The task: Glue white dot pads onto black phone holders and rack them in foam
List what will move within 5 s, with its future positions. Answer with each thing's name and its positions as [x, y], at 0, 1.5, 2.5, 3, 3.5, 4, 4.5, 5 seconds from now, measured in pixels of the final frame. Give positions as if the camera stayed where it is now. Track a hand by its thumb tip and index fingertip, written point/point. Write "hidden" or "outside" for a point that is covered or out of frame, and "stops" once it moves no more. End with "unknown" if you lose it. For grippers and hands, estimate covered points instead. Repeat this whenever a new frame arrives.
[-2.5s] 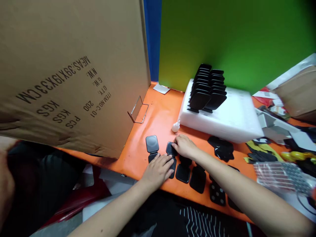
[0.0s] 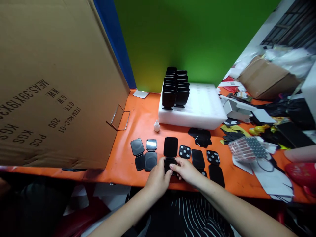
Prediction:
left hand: [170, 171]/[170, 161] [188, 176]/[191, 165] stops
right hand: [169, 165]/[169, 168] [190, 147]/[191, 151] [187, 147]/[189, 151] [187, 147]/[187, 150] [188, 147]/[187, 150] [187, 148]/[186, 149] [180, 140]/[182, 135] [183, 138]/[184, 137]

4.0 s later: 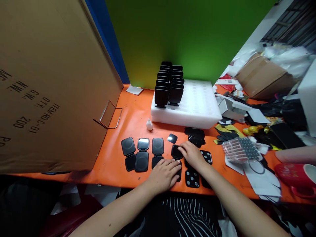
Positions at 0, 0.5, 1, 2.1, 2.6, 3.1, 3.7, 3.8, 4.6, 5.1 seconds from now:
thin black square pad: [172, 138] [172, 138] [175, 138] [192, 177] stops
thin black square pad: hidden hidden hidden hidden hidden hidden hidden hidden [201, 140] [215, 148]
left hand: [180, 176]/[183, 166] [180, 176]/[183, 166] [179, 177]/[183, 167] [193, 167]/[198, 163] [193, 167]/[198, 163] [193, 167]/[198, 163] [193, 166]/[198, 163] [193, 166]/[198, 163] [181, 156]/[186, 156] [197, 156]/[201, 155]
right hand: [180, 148]/[179, 149] [173, 140]/[176, 134] [176, 137]/[177, 137] [197, 179]/[198, 184] [196, 178]/[200, 185] [195, 178]/[202, 185] [202, 172]/[202, 176] [205, 166]/[201, 166] [201, 142]/[205, 135] [218, 147]/[220, 153]

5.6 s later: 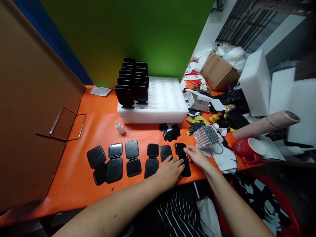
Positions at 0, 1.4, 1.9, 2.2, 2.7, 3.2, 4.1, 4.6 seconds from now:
black folding phone holder: [182, 158] [182, 158] [183, 158] [178, 160] [174, 157] [166, 153] [140, 97] [141, 101]
left hand: [184, 176]/[186, 166] [183, 175]/[185, 165] [181, 175]/[187, 167] [174, 156]/[171, 143] [167, 153]/[165, 149] [162, 152]/[158, 147] [131, 166]/[136, 167] [154, 181]/[144, 156]
right hand: [183, 148]/[186, 153] [182, 147]/[187, 151] [183, 160]/[187, 163] [181, 166]/[181, 163] [185, 168]/[179, 164] [177, 160]/[176, 154] [138, 96]/[139, 97] [149, 152]/[151, 145]

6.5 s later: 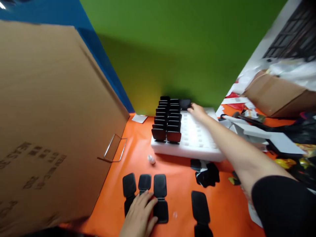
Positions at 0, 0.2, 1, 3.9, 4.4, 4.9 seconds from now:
black folding phone holder: [130, 194] [130, 194] [130, 194] hidden [201, 124] [186, 115]
black folding phone holder: [160, 199] [160, 199] [178, 217] hidden hidden hidden
left hand: [151, 219]/[156, 203] [157, 224]/[156, 199] [148, 220]/[150, 205] unknown

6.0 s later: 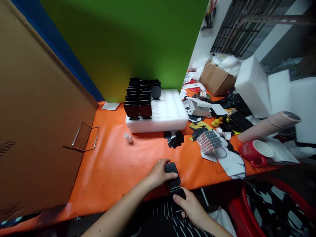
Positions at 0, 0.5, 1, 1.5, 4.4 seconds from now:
black folding phone holder: [175, 188] [164, 160] [154, 90] [155, 95] [156, 96]
left hand: [176, 177]/[172, 163] [160, 163]/[159, 163] [145, 162]/[148, 157] [144, 162]/[148, 158] unknown
right hand: [173, 195]/[172, 195] [171, 150]/[170, 153] [157, 85]/[157, 87] [156, 92]/[157, 95] [24, 228]/[62, 179]

